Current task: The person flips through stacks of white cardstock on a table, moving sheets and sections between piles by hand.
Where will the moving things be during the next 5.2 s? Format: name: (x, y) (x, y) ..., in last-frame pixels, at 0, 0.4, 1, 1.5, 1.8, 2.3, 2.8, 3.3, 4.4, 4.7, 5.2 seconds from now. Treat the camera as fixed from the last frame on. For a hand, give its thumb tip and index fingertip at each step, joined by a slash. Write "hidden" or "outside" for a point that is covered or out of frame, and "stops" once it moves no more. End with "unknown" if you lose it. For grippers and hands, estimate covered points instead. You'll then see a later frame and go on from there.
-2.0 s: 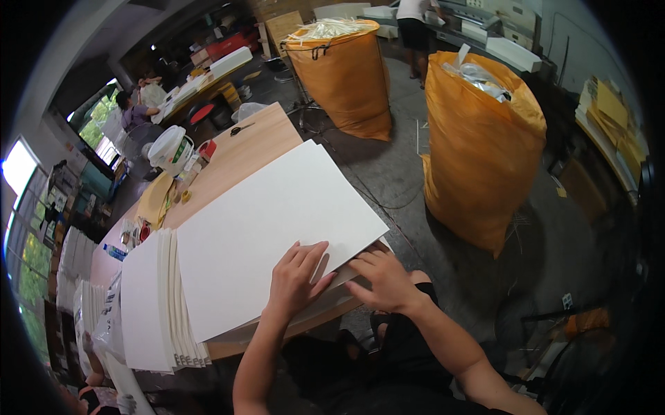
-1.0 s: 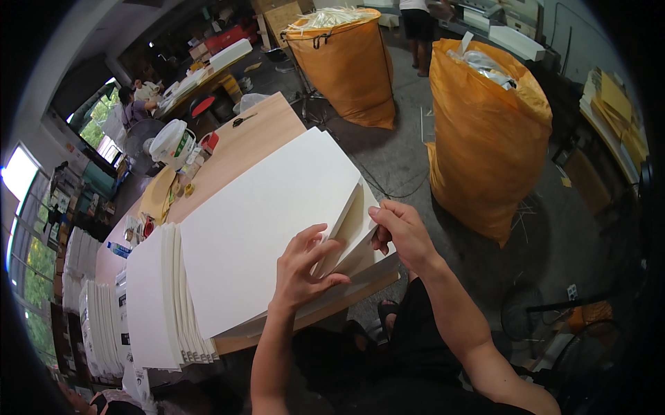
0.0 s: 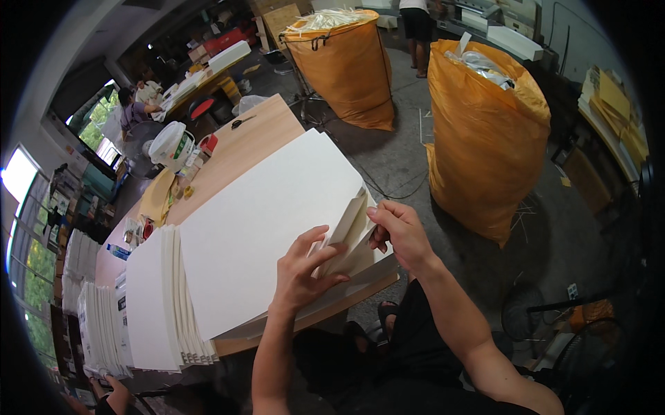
batch of white cardstock sheets: (268, 227) (269, 227) (266, 228) (263, 229) (259, 233) (255, 235) (257, 235) (253, 236) (268, 225) (272, 221) (277, 219)
left hand: (347, 274)/(344, 248) (335, 261)/(338, 242) (339, 263)/(341, 241) (345, 272)/(345, 246) (360, 274)/(372, 249) (359, 255)/(350, 229) (357, 252)/(348, 214) (343, 247)/(358, 232) (352, 271)/(350, 241) (350, 272)/(350, 240) (337, 261)/(351, 240)
right hand: (371, 208)/(379, 227) (367, 214)/(378, 232) (368, 213)/(377, 230) (387, 223)/(395, 231) (372, 280)/(362, 253) (380, 257)/(378, 237) (406, 230)/(419, 234) (386, 206)/(397, 223) (377, 212)/(387, 231) (376, 213)/(383, 233) (372, 217)/(380, 235)

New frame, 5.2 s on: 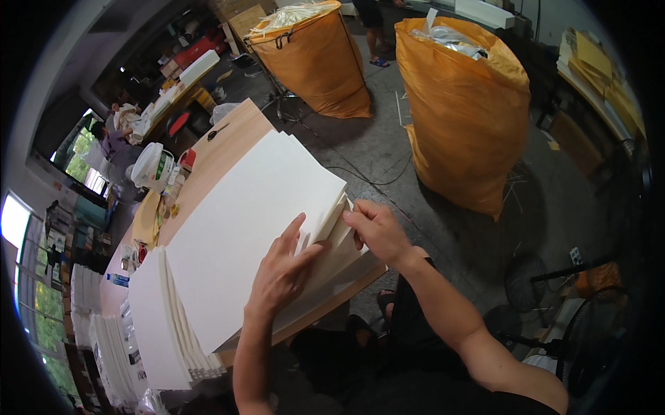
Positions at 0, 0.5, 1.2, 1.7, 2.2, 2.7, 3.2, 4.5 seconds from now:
batch of white cardstock sheets: (249, 230) (248, 230) (245, 229) (240, 230) (246, 233) (242, 234) (246, 233) (240, 264)
left hand: (317, 263)/(326, 241) (317, 266)/(322, 241) (321, 267)/(327, 242) (321, 264)/(327, 246) (323, 266)/(326, 242) (325, 271)/(324, 241) (330, 272)/(336, 247) (233, 340)/(226, 335)
right hand: (343, 215)/(355, 231) (348, 213)/(359, 232) (353, 213)/(360, 230) (351, 215)/(359, 230) (350, 210)/(359, 227) (363, 209)/(372, 224) (343, 272)/(335, 253) (354, 273)/(369, 245)

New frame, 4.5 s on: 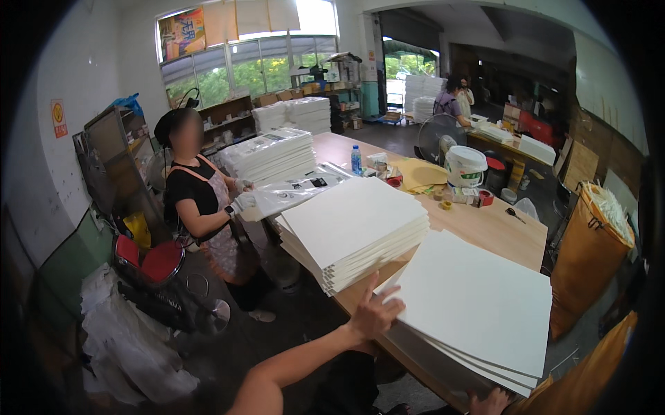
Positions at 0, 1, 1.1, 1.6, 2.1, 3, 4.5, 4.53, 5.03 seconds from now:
batch of white cardstock sheets: (470, 307) (470, 317) (471, 311) (439, 245) (340, 212) (371, 217) stops
left hand: (395, 314)/(401, 308) (410, 327)/(416, 325) (414, 330)/(418, 320) (374, 293)/(379, 278) (301, 246)/(302, 238) (363, 287)/(366, 276) (478, 370)/(496, 352) (481, 367)/(497, 350) (475, 377)/(493, 358)
right hand: (468, 392)/(490, 394) (493, 385)/(506, 377) (503, 384)/(510, 382) (500, 296)/(493, 287) (368, 222)/(368, 225) (485, 411)/(481, 412) (529, 362)/(518, 380) (528, 362)/(517, 380) (531, 363)/(521, 375)

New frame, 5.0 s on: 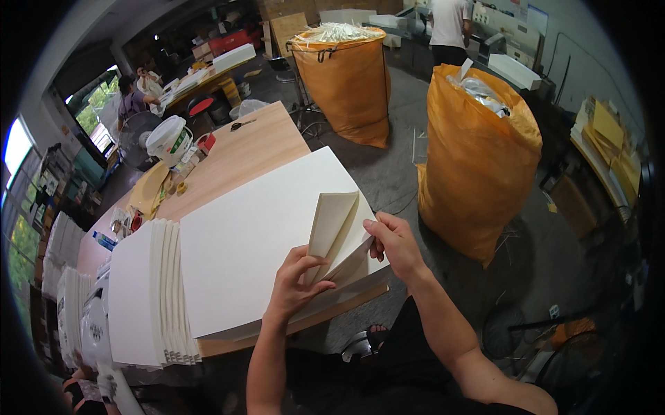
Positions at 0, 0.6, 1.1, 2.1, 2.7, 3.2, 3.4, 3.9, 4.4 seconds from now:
left hand: (338, 287)/(328, 259) (337, 283)/(333, 256) (338, 285)/(336, 258) (330, 279)/(333, 255) (335, 274)/(333, 247) (325, 259)/(338, 248) (332, 264)/(337, 251) (345, 284)/(337, 255) (336, 272)/(341, 257)
right hand: (366, 221)/(373, 238) (370, 217)/(376, 238) (370, 218)/(379, 239) (347, 289)/(346, 266) (390, 254)/(397, 258) (362, 231)/(380, 245) (366, 227)/(375, 243) stops

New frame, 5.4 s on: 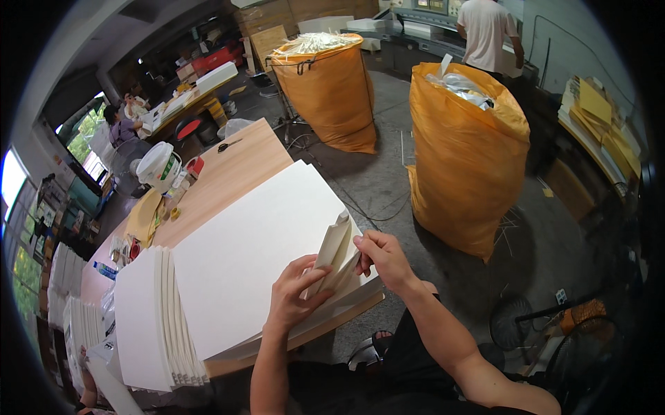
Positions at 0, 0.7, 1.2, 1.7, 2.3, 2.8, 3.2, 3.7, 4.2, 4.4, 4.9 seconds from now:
left hand: (328, 289)/(330, 269) (327, 294)/(326, 270) (328, 293)/(327, 269) (330, 290)/(330, 259) (323, 276)/(340, 259) (337, 297)/(337, 269) (328, 283)/(339, 264) (331, 294)/(337, 267) stops
right hand: (356, 238)/(364, 257) (367, 242)/(370, 261) (364, 270)/(370, 268) (352, 294)/(346, 279) (359, 250)/(368, 261) (361, 242)/(368, 257) (362, 247)/(370, 261) (361, 243)/(370, 260) stops

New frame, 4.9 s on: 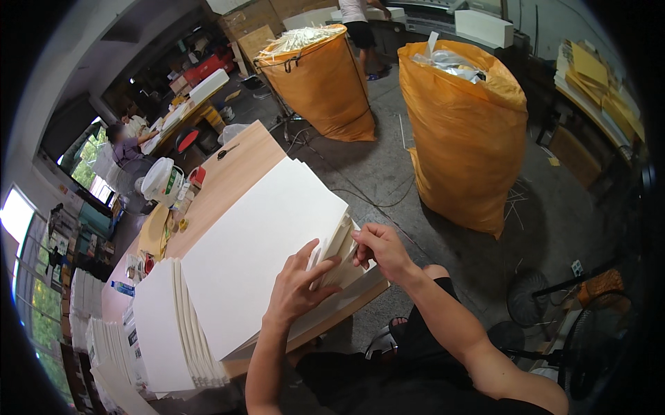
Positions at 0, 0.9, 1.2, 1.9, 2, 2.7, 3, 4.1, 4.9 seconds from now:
batch of white cardstock sheets: (258, 252) (235, 267) (236, 283) (239, 286) (223, 287) (142, 346) (144, 338) (153, 326) (153, 326)
left hand: (332, 284)/(335, 260) (244, 333)/(236, 317) (253, 353)/(250, 345) (255, 354)/(252, 336) (246, 362)/(242, 345) (178, 389)/(178, 382) (180, 385)/(182, 376) (314, 282)/(316, 274) (328, 297)/(315, 272)
right hand: (355, 231)/(362, 247) (352, 297)/(362, 272) (364, 287)/(369, 258) (353, 236)/(357, 238) (329, 236)/(331, 232) (162, 314)/(166, 306) (170, 317)/(177, 300) (356, 246)/(377, 251) (340, 228)/(347, 245)

